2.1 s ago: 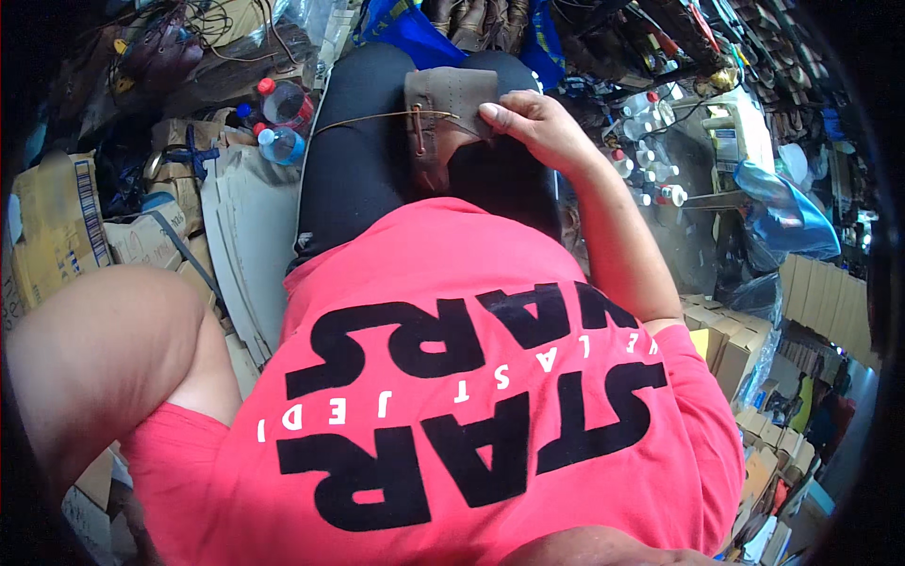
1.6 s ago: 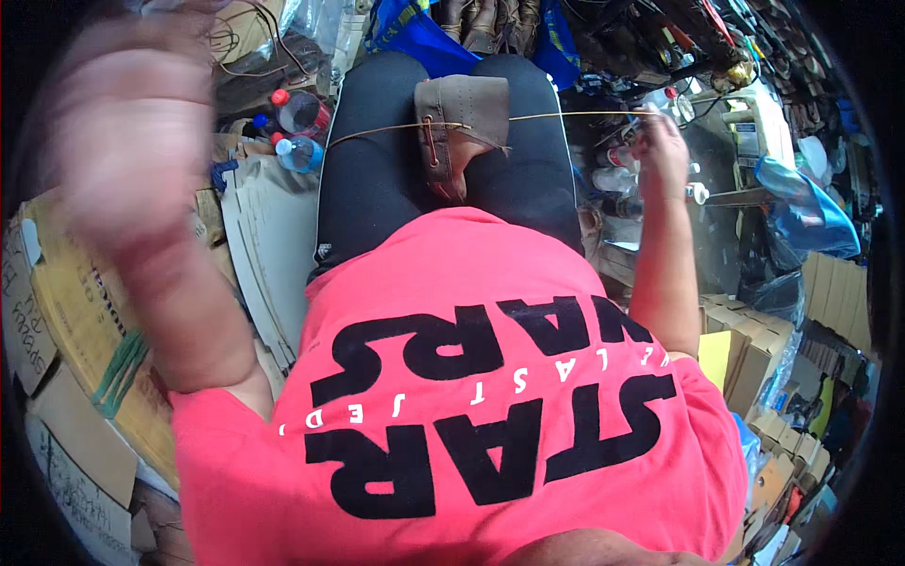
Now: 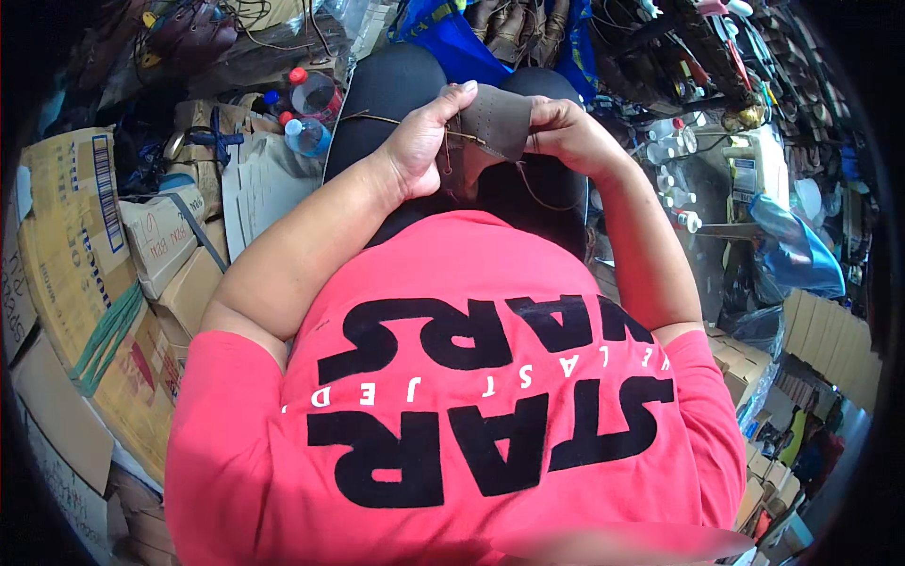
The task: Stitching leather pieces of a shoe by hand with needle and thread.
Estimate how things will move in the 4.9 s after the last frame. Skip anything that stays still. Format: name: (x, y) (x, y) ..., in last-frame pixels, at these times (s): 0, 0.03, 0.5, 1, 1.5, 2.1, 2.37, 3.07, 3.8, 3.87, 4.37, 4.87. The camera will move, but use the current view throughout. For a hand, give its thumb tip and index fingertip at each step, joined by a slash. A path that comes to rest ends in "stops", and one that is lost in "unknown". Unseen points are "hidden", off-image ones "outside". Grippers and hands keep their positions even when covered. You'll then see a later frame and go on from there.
brown leather shoe upper: (484, 134) (484, 134) (483, 134) (478, 134) (490, 131) (491, 137) (489, 131) (489, 131) (489, 131) (489, 131) (489, 131) (504, 138)
tan waxed thread: (470, 139) (470, 139) (470, 139) (470, 139) (488, 131) (460, 159) (482, 146) (495, 140) (483, 132) (489, 133) (507, 144) (507, 144)
left hand: (465, 81)/(498, 104) (466, 80)/(499, 103) (464, 80)/(498, 103) (460, 79)/(496, 98) (484, 78)/(515, 98) (498, 88)/(521, 110) (409, 182)/(401, 180) (133, 167)/(132, 153) (194, 88)/(197, 100) (230, 80)/(238, 81) (443, 123)/(465, 75) (474, 136)/(488, 91)
right hand: (516, 146)/(503, 137) (515, 147)/(501, 137) (515, 142)/(503, 133) (511, 146)/(497, 135) (536, 131)/(538, 109) (842, 127)/(769, 79) (870, 277)/(848, 208) (617, 174)/(632, 182) (604, 182)/(619, 194) (606, 173)/(612, 181) (602, 112)/(614, 126) (521, 143)/(559, 116)

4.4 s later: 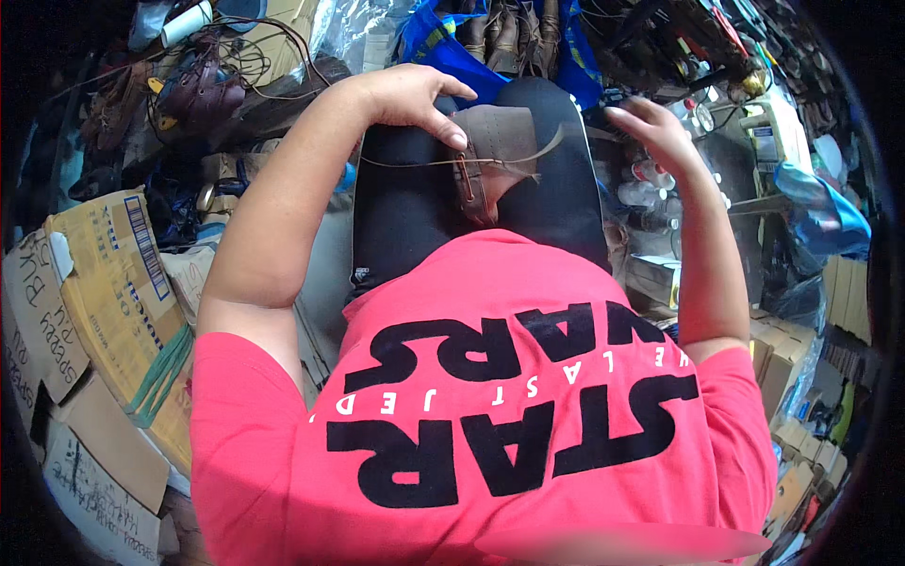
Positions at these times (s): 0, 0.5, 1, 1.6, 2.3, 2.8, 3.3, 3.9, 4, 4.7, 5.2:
brown leather shoe upper: (493, 153) (510, 157) (512, 156) (507, 158) (508, 158) (509, 158) (508, 157) (508, 157) (508, 156) (513, 158) (499, 161)
tan waxed thread: (495, 163) (495, 163) (520, 170) (501, 177) (493, 175) (490, 176) (490, 177) (487, 178) (485, 177) (493, 181) (497, 186)
metal sewing needle: hidden hidden (604, 158) (531, 183) (532, 172) (540, 173) (541, 179) (528, 170) (524, 171) (531, 169) (516, 169)
left hand: (454, 149)/(468, 98) (485, 157)/(493, 110) (488, 153)/(496, 108) (492, 155)/(493, 106) (491, 154)/(493, 107) (490, 155)/(492, 108) (493, 155)/(493, 105) (494, 155)/(493, 105) (492, 155)/(493, 106) (499, 154)/(490, 105) (448, 140)/(473, 113)
right hand: (605, 111)/(621, 122) (532, 156)/(565, 123) (610, 175)/(600, 153) (547, 194)/(552, 184) (541, 175)/(546, 167) (550, 179)/(554, 170) (552, 181)/(556, 174) (536, 177)/(539, 167) (536, 178)/(536, 167) (543, 180)/(535, 169) (536, 185)/(524, 171)

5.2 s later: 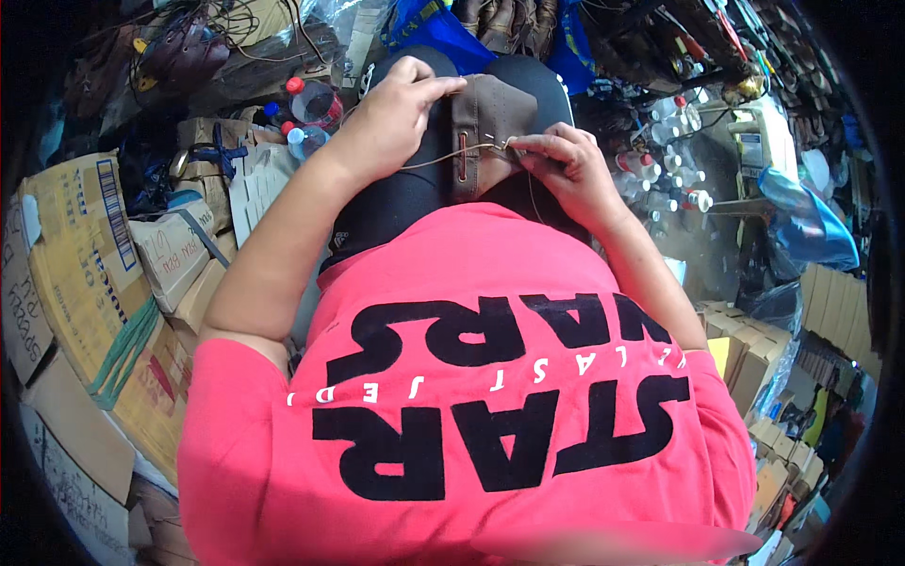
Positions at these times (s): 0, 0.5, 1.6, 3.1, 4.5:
left hand: (436, 108)/(464, 83) (448, 126)/(459, 123) (456, 129)/(469, 123) (465, 127)/(473, 125) (458, 107)/(472, 65)
right hand: (523, 161)/(512, 146) (529, 143)/(506, 132) (521, 149)/(504, 136) (511, 140)/(510, 135) (545, 155)/(539, 144)

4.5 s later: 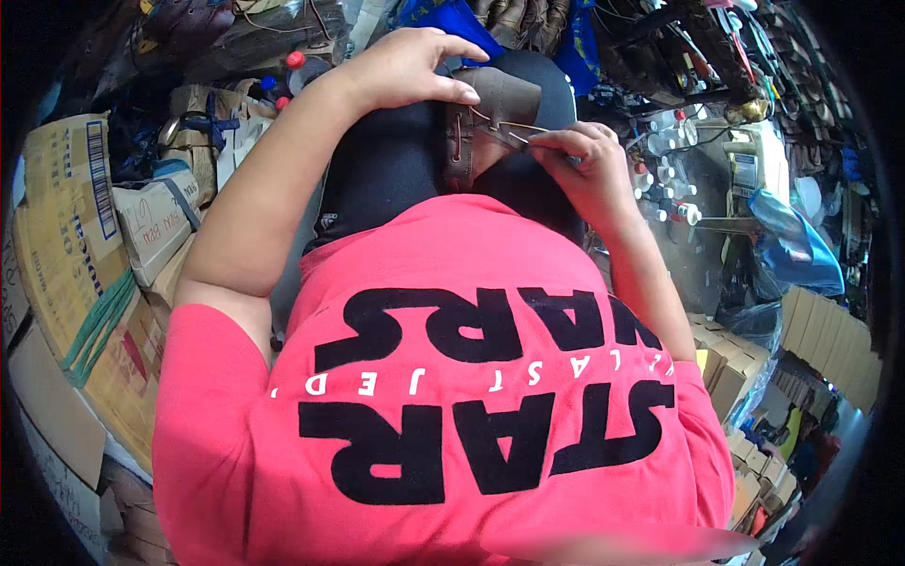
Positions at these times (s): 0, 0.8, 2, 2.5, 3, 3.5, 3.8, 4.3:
metal sewing needle: (518, 137) (508, 123) (496, 123) stops
left hand: (463, 94)/(482, 55) (480, 105)/(490, 61) (419, 84)/(457, 64) (451, 110)/(465, 107) (443, 114)/(467, 108) (450, 116)/(468, 106) (445, 114)/(459, 101) (444, 116)/(459, 101)
right hand: (546, 152)/(541, 140) (525, 135)/(519, 119) (518, 143)/(503, 126) (522, 130)/(504, 121) (519, 131)/(503, 121) (516, 136)/(506, 119) stops

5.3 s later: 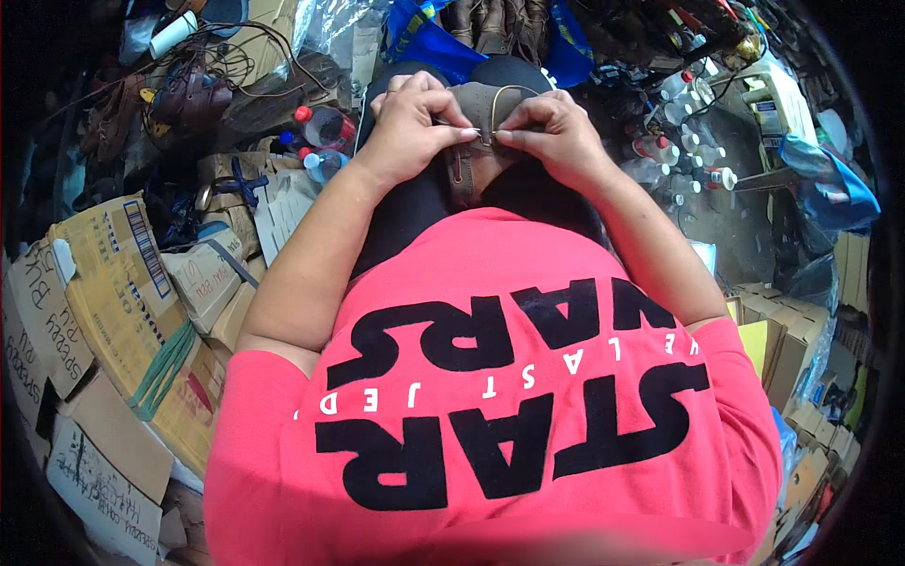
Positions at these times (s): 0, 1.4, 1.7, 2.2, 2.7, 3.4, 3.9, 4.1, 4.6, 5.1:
tan waxed thread: (495, 113) (449, 129) (453, 127) (456, 127) (454, 138) (505, 146) stops
metal sewing needle: (492, 134) hidden hidden hidden hidden hidden hidden (530, 138) (518, 137) (511, 135)
metal sewing needle: (478, 133) hidden hidden hidden hidden (470, 104) hidden hidden hidden hidden
left hand: (460, 129)/(453, 116) (356, 134)/(358, 126) (339, 110)/(342, 109) (289, 101)/(298, 109) (325, 149)/(301, 157) (475, 121)/(475, 70) (480, 125)/(487, 90) stops
right hand: (505, 136)/(510, 130) (539, 94)/(528, 95) (536, 77)/(522, 90) (598, 55)/(579, 60) (586, 144)/(606, 152) (525, 126)/(522, 92) (568, 144)/(550, 119) (546, 148)/(545, 141) (529, 148)/(527, 136) (521, 145)/(514, 133)

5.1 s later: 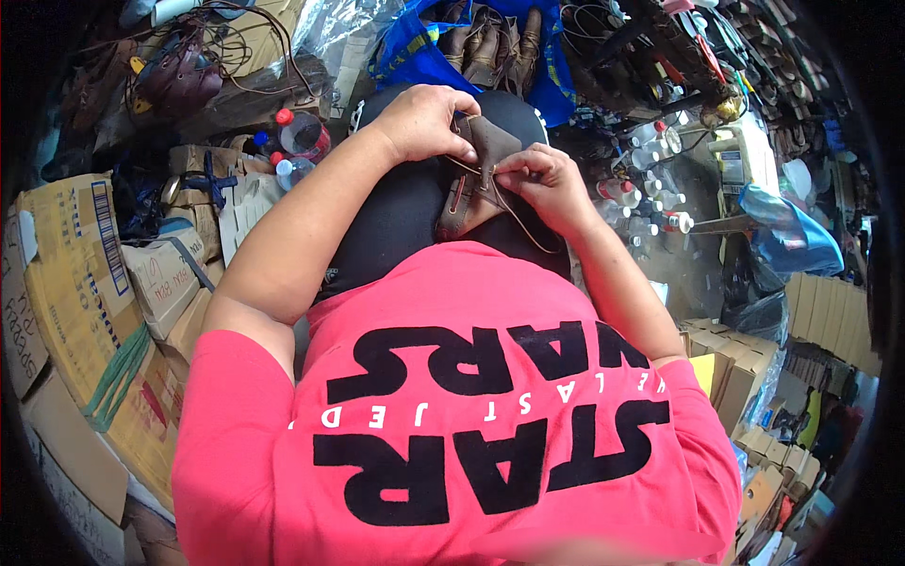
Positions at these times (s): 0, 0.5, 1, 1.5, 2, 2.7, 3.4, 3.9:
tan waxed thread: (493, 183) (489, 186) (488, 184) (487, 182) (485, 184) (482, 181) (481, 183) (481, 167)
metal sewing needle: (493, 171) (488, 171) (485, 170) (481, 170) (480, 169) (478, 168) (476, 168) (457, 152)
metal sewing needle: hidden (463, 161) (466, 163) (467, 168) (462, 168) (460, 164) (461, 169) (502, 160)
left hand: (468, 158)/(472, 119) (449, 133)/(455, 102) (435, 157)/(446, 157) (436, 164)/(457, 164) (440, 170)/(443, 164) (432, 162)/(442, 156) (449, 175)/(445, 165) (448, 159)/(438, 151)

